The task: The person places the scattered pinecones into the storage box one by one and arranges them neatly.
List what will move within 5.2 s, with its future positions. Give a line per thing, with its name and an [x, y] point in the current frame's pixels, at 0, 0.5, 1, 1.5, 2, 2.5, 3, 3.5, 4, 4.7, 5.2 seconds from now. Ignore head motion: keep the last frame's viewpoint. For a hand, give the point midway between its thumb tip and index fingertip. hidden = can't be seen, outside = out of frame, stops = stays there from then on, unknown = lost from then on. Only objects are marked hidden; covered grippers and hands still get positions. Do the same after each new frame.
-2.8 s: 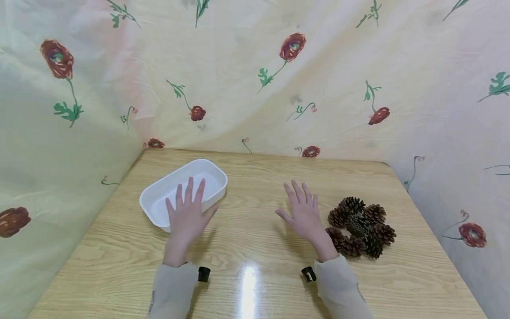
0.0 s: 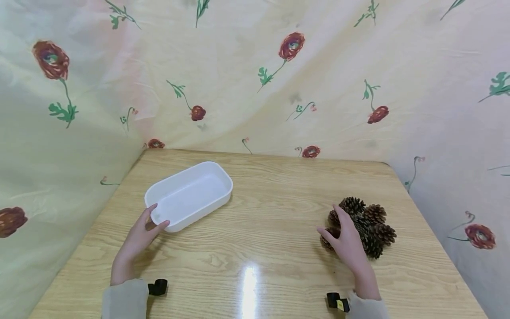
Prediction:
white plastic storage box: [190, 196] [193, 197] [199, 199] [210, 203] [216, 206] [216, 206] [216, 204] [221, 204] [228, 210] [239, 218] [252, 223]
brown pinecone: [331, 237] [331, 237] [330, 238] [323, 237] [325, 236] [327, 237] [329, 234] [327, 230] [323, 226] [320, 221] [314, 217]
left hand: [170, 212] [169, 210] [174, 211] [184, 213] [189, 216] [189, 215] [189, 214] [192, 214] [198, 218] [208, 223] [220, 226]
right hand: [334, 214] [339, 226] [337, 231] [330, 229] [333, 228] [336, 233] [339, 236] [338, 235] [335, 231] [333, 226] [327, 222]

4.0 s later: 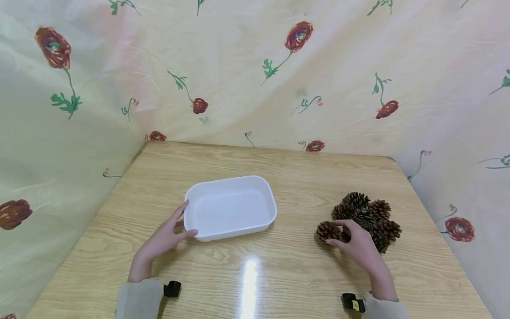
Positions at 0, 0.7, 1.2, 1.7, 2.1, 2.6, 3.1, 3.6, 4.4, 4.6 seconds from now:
white plastic storage box: [230, 208] [242, 217] [255, 223] [264, 224] stops
brown pinecone: [328, 231] [326, 227] [321, 224] [312, 219] [294, 217] [275, 212] [258, 211] [251, 209] [243, 208] [244, 210]
left hand: [201, 216] [211, 222] [222, 225] [233, 223] [229, 208] [231, 204] [232, 207] stops
right hand: [338, 231] [336, 226] [331, 223] [321, 219] [304, 216] [283, 211] [267, 211] [261, 207] [254, 208] [254, 209]

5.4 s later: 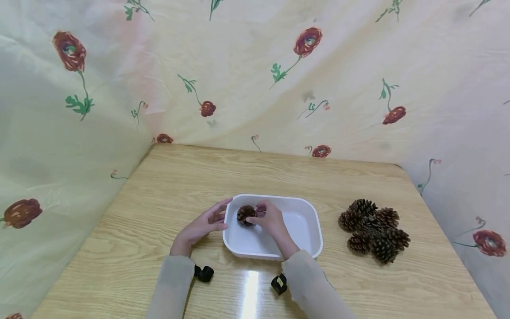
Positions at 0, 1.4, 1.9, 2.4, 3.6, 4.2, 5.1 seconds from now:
right hand: [260, 213] [270, 214] [287, 222] [303, 226] [344, 236] [377, 238] [370, 238]

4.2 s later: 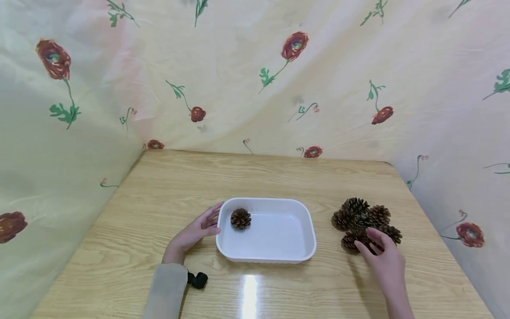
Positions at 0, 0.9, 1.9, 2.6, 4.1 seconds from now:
brown pinecone: [352, 243] [352, 243] [347, 241] [342, 245] [296, 215]
right hand: [370, 236] [363, 236] [363, 235] [360, 235] [308, 214]

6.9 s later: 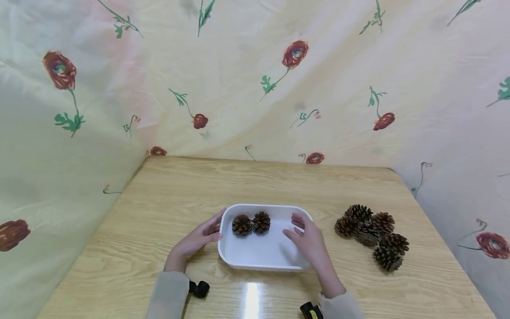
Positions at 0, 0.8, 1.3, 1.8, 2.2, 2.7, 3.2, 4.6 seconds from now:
brown pinecone: [346, 227] [346, 227] [346, 227] [345, 228] [342, 226] [342, 225] [341, 225] [342, 217]
right hand: [297, 223] [338, 220] [361, 222] [362, 223] [359, 222] [357, 219] [356, 219] [354, 210]

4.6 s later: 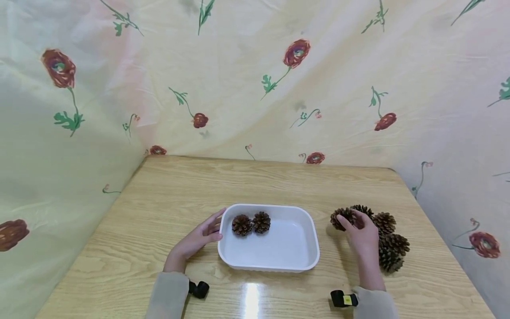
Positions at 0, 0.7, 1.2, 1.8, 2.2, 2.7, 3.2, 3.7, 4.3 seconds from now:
brown pinecone: [343, 219] [328, 212] [309, 213] [294, 218] [288, 220] [284, 222] stops
right hand: [355, 211] [336, 205] [316, 208] [300, 213] [294, 216] [288, 218] [288, 219] [288, 219] [294, 216]

